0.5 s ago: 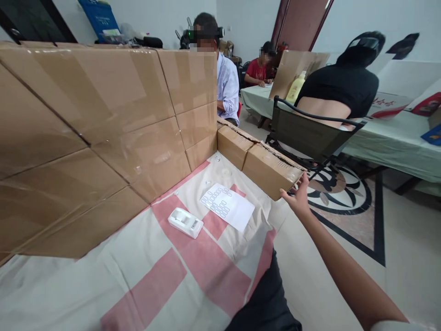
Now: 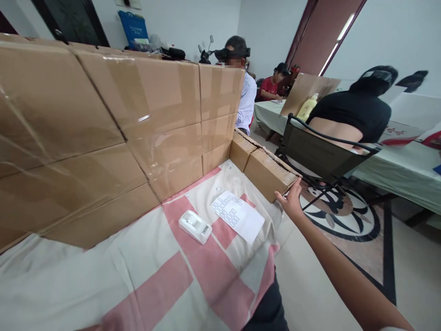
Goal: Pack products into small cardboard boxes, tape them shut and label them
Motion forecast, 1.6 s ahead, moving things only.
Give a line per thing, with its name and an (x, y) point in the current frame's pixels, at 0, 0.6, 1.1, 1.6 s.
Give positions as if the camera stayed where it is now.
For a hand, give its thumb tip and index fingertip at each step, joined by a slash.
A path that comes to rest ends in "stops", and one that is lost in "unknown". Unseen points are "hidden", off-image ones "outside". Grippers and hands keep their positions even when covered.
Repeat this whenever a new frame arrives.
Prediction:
small taped cardboard box with torn seam: (270, 175) (262, 161) stops
right hand: (274, 192)/(299, 178) (266, 177)/(283, 164) (5, 320)/outside (4, 288)/(4, 274)

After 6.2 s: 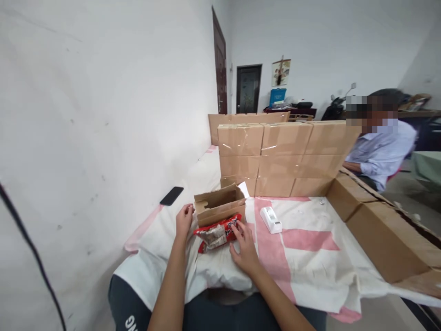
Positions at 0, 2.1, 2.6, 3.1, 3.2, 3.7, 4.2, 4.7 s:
small brown cardboard box with flaps: (220, 204) (220, 204) (220, 204) (220, 204) (220, 204) (223, 210) (250, 234) (245, 234)
red snack packet: (218, 234) (217, 234) (217, 234) (220, 240) (223, 240) (286, 187) (252, 215) (244, 231)
left hand: (188, 209)/(189, 212) (279, 268)/(285, 268) unknown
right hand: (233, 243)/(231, 225) (319, 285)/(322, 282) (276, 286)/(271, 287) (229, 245)/(224, 227) (235, 245)/(232, 235) (285, 202)/(285, 199) (264, 223)/(263, 216) (258, 228)/(251, 230)

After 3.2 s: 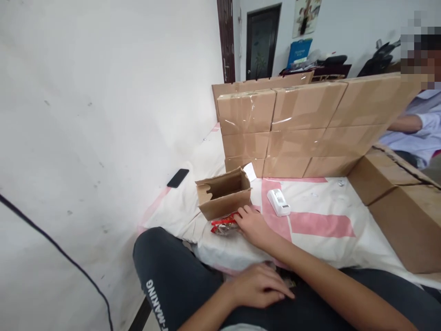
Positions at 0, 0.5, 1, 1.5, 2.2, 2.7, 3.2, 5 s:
small brown cardboard box with flaps: (224, 193) (228, 195) (255, 220) (250, 218) (247, 218) (246, 210) (241, 210) (245, 210)
red snack packet: (227, 223) (301, 173) (258, 201) (249, 218) (255, 212) (255, 212) hidden hidden
left hand: (279, 293)/(291, 294) (210, 210)/(220, 201) (228, 236)/(234, 218) (238, 217)/(241, 205) (234, 218)/(239, 205) (221, 217)/(228, 207) (224, 209)/(215, 184) (247, 219)/(248, 200)
right hand: (240, 229)/(236, 219) (298, 193)/(297, 189) (270, 211)/(270, 203) (264, 215)/(256, 217) (275, 201)/(267, 196) (284, 205)/(267, 195) (267, 208)/(276, 182) (277, 200)/(279, 204)

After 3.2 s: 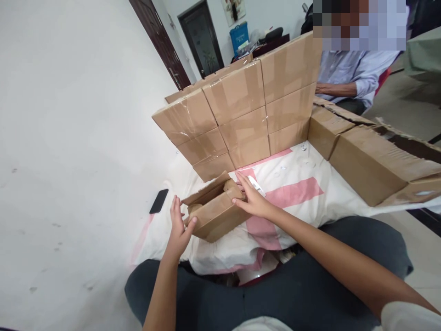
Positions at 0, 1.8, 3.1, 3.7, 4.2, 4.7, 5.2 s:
left hand: (194, 218)/(178, 197) (221, 218)/(217, 199) stops
right hand: (234, 200)/(235, 172) (249, 186)/(254, 189) (253, 187)/(258, 191) (251, 185)/(260, 184) (256, 187)/(259, 189) (263, 188)/(266, 188) (264, 191)/(264, 190)

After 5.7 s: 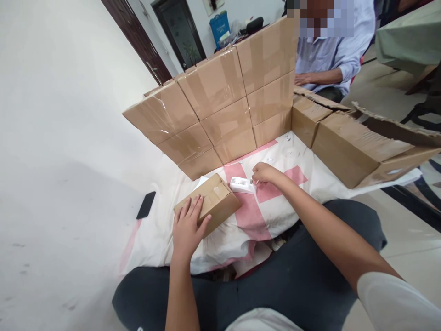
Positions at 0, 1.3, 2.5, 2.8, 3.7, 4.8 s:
right hand: (255, 181)/(255, 178) (257, 185)/(258, 177) (261, 188)/(264, 183) (255, 187)/(263, 183) (253, 188)/(261, 184) (253, 190)/(266, 185)

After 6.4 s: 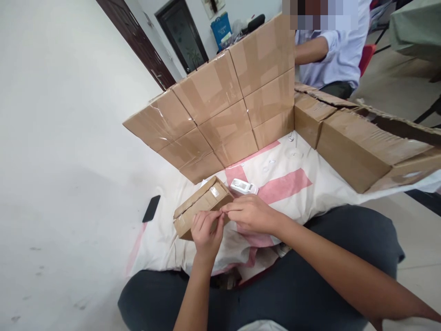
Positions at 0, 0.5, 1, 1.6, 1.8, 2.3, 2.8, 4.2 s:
strip of clear tape: (222, 211) (217, 211) (212, 191) (224, 186) (225, 185) (226, 186) (226, 186) (228, 189)
left hand: (221, 215)/(223, 215) (210, 215)/(210, 218) (169, 207)/(169, 213) (204, 187)/(191, 186) (206, 185)/(191, 183) (209, 184)/(195, 182) (208, 183)/(194, 181) (214, 191)/(208, 183)
right hand: (233, 213)/(229, 221) (225, 209)/(239, 210) (251, 175)/(261, 180) (246, 183)/(249, 186) (248, 181)/(250, 184) (245, 184)/(247, 186) (245, 183)/(247, 186) (243, 187)/(247, 189)

